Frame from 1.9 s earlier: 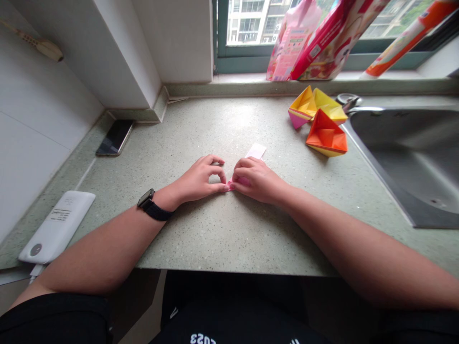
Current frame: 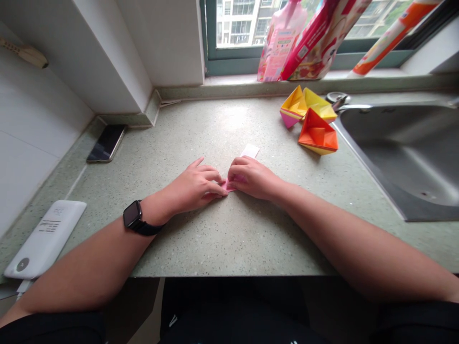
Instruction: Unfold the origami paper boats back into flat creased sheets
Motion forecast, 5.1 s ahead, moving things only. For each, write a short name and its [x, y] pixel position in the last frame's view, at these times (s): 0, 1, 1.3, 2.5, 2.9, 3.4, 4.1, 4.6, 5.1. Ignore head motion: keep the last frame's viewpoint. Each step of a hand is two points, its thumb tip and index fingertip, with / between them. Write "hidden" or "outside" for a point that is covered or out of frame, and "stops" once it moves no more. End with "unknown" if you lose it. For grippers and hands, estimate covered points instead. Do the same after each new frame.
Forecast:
left hand: [222, 196]/[227, 199] [225, 207]/[233, 196] [220, 201]/[221, 203] [220, 201]/[228, 199] [225, 205]/[235, 193] [219, 198]/[220, 201] [221, 203]/[229, 197] [227, 207]/[235, 195] [216, 184]/[213, 185]
right hand: [226, 184]/[229, 185] [228, 183]/[229, 184] [227, 184]/[229, 184] [230, 184]/[231, 187] [234, 178]/[231, 185] [234, 180]/[230, 185] [237, 170]/[231, 173] [238, 168]/[231, 165] [242, 165]/[236, 168]

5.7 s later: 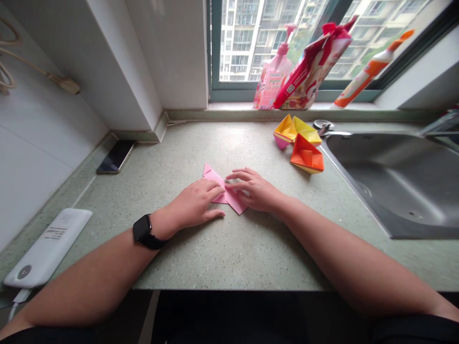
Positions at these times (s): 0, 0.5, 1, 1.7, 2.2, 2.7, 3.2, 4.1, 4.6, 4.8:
pink folded origami paper: [224, 192] [223, 189] [218, 185] [210, 189] [209, 188] [209, 188] [208, 187] stops
left hand: [224, 213]/[224, 198] [233, 209]/[230, 209] [227, 198]/[225, 201] [226, 201]/[223, 205] [227, 199]/[223, 202] [227, 199]/[225, 200] [222, 203]/[229, 208] [217, 203]/[234, 207] [219, 210]/[235, 205] [218, 211]/[231, 209]
right hand: [236, 193]/[223, 192] [234, 193]/[215, 190] [240, 187]/[225, 187] [231, 199]/[234, 201] [229, 198]/[232, 198] stops

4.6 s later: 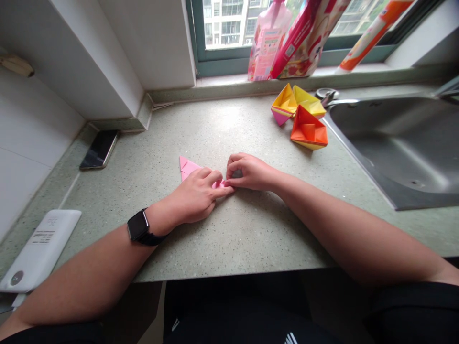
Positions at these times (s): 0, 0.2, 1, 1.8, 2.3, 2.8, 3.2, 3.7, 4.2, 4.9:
left hand: [216, 197]/[232, 190] [214, 198]/[228, 195] [210, 192]/[224, 197] [211, 189]/[224, 193] [207, 190]/[221, 198] [210, 189]/[223, 195] [206, 190]/[223, 197] [207, 193]/[229, 194] [224, 202]/[233, 189] [219, 195]/[227, 194]

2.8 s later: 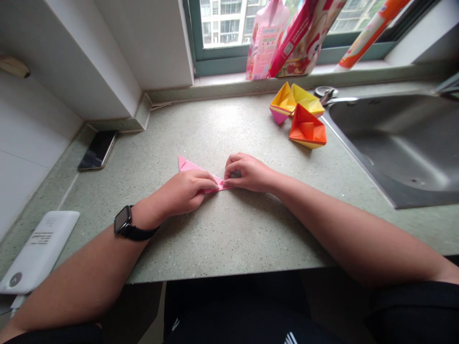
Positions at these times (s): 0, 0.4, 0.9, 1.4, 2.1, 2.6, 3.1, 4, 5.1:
pink folded origami paper: [199, 172] [199, 172] [198, 172] [198, 173] [200, 173] [200, 174] [200, 175] [203, 176] [199, 182]
left hand: [208, 189]/[222, 195] [204, 190]/[222, 197] [206, 193]/[227, 194] [222, 202]/[232, 189] [217, 195]/[226, 194] [215, 196]/[214, 205] [214, 198]/[216, 205] [215, 200]/[211, 202] [182, 170]/[183, 172]
right hand: [221, 185]/[226, 185] [222, 186]/[226, 184] [222, 184]/[226, 183] [223, 181]/[226, 181] [225, 184]/[227, 182] [227, 184]/[228, 183] [218, 188]/[228, 183] [228, 187]/[235, 176] [226, 188]/[232, 177]

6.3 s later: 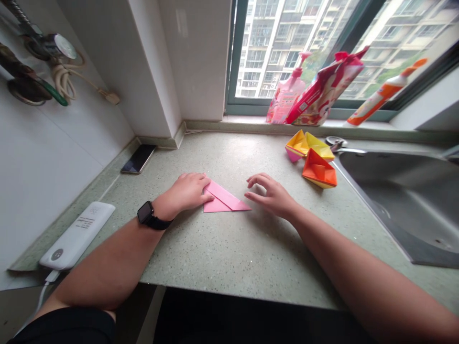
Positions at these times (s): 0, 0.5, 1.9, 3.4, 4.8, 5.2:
pink folded origami paper: [223, 200] [236, 208] [237, 212] [248, 191] [246, 194] [246, 195]
left hand: [213, 198]/[209, 192] [228, 206]/[225, 195] [230, 223]/[227, 200] [233, 192]/[237, 192] [236, 206]/[244, 179] [237, 215]/[246, 181]
right hand: [246, 195]/[249, 192] [250, 183]/[251, 186] [243, 202]/[243, 183] [255, 190]/[244, 196] [260, 185]/[266, 179] [255, 176]/[246, 180]

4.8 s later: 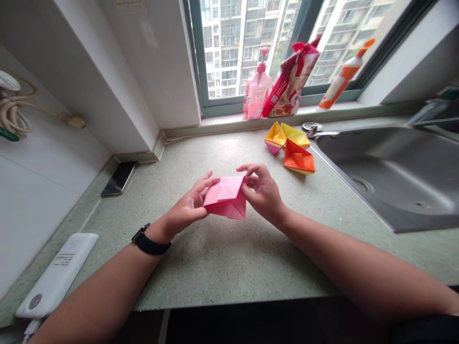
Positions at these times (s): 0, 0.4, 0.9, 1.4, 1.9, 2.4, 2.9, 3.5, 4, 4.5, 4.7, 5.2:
pink folded origami paper: [227, 197] [228, 197] [225, 200] [220, 205] [224, 208] [228, 213] [230, 213] [225, 212] [227, 202] stops
left hand: [218, 211]/[223, 182] [221, 220]/[225, 184] [210, 190]/[210, 186] [205, 184]/[201, 186] [213, 197]/[219, 188] [225, 217]/[231, 198] [227, 219]/[231, 199] [218, 216]/[226, 204] [211, 212]/[212, 210] [207, 206]/[211, 207] [209, 207]/[212, 211] [200, 201]/[218, 196]
right hand: [240, 184]/[244, 178] [234, 177]/[228, 181] [230, 197]/[226, 192] [231, 193]/[228, 189] [231, 194]/[228, 190] [232, 196]/[232, 197] [235, 200]/[235, 202] [230, 206]/[231, 204] [236, 201]/[240, 200] [238, 198]/[242, 199] [238, 198]/[243, 200] [235, 201]/[240, 197]

